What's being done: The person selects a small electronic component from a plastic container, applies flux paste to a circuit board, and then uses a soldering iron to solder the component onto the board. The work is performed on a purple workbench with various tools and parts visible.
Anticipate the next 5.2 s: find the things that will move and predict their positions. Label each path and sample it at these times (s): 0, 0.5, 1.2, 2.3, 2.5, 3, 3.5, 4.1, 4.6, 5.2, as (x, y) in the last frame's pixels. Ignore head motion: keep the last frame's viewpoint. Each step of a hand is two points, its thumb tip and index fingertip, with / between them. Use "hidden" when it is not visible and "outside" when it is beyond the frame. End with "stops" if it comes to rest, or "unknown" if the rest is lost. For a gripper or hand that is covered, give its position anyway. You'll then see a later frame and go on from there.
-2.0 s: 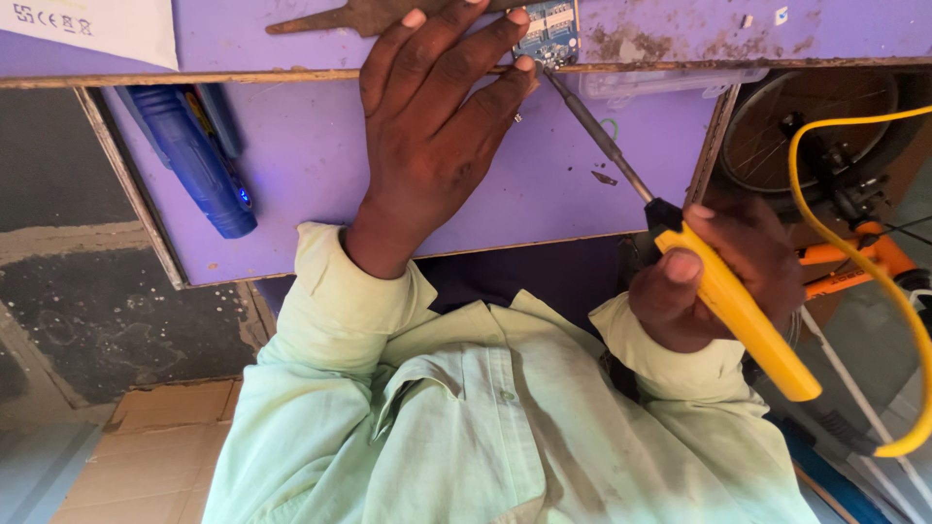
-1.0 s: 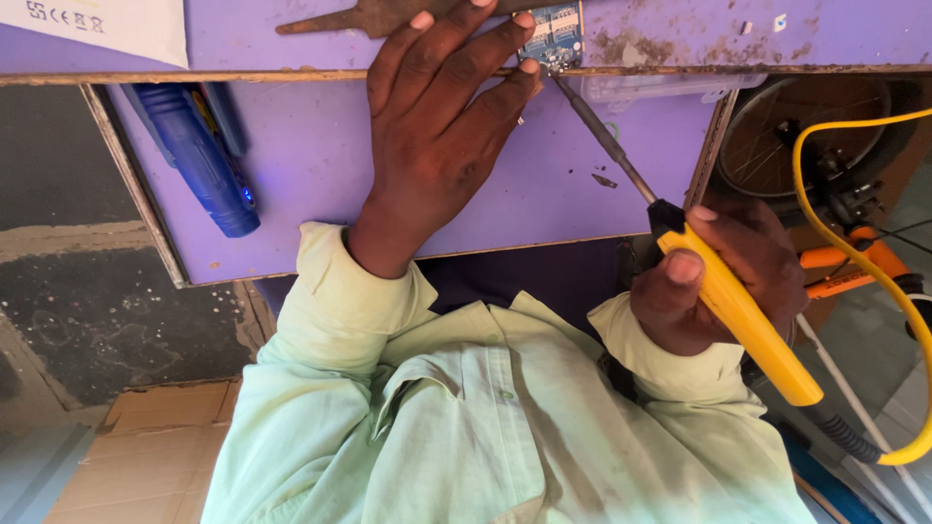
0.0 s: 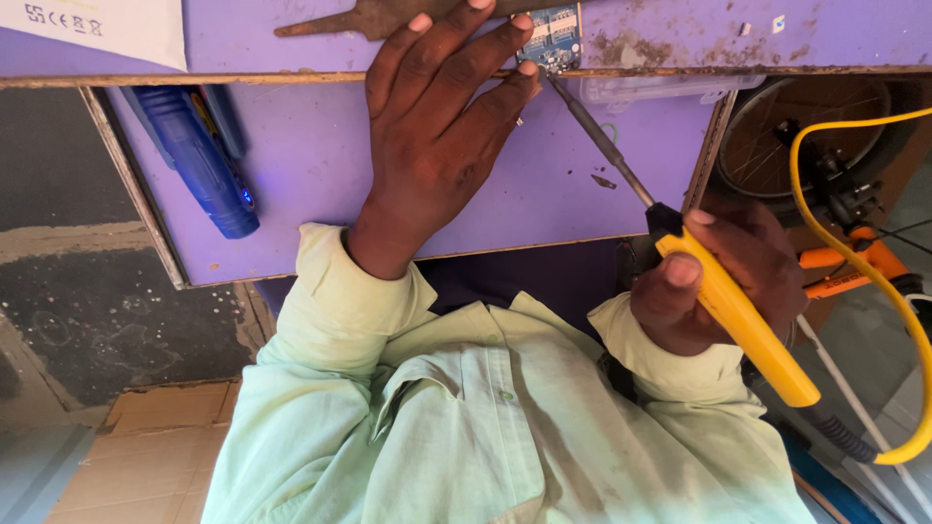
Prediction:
right hand: (675, 254)/(712, 213) (675, 249)/(717, 214) (678, 260)/(716, 226) (677, 259)/(730, 235) (676, 254)/(713, 220) stops

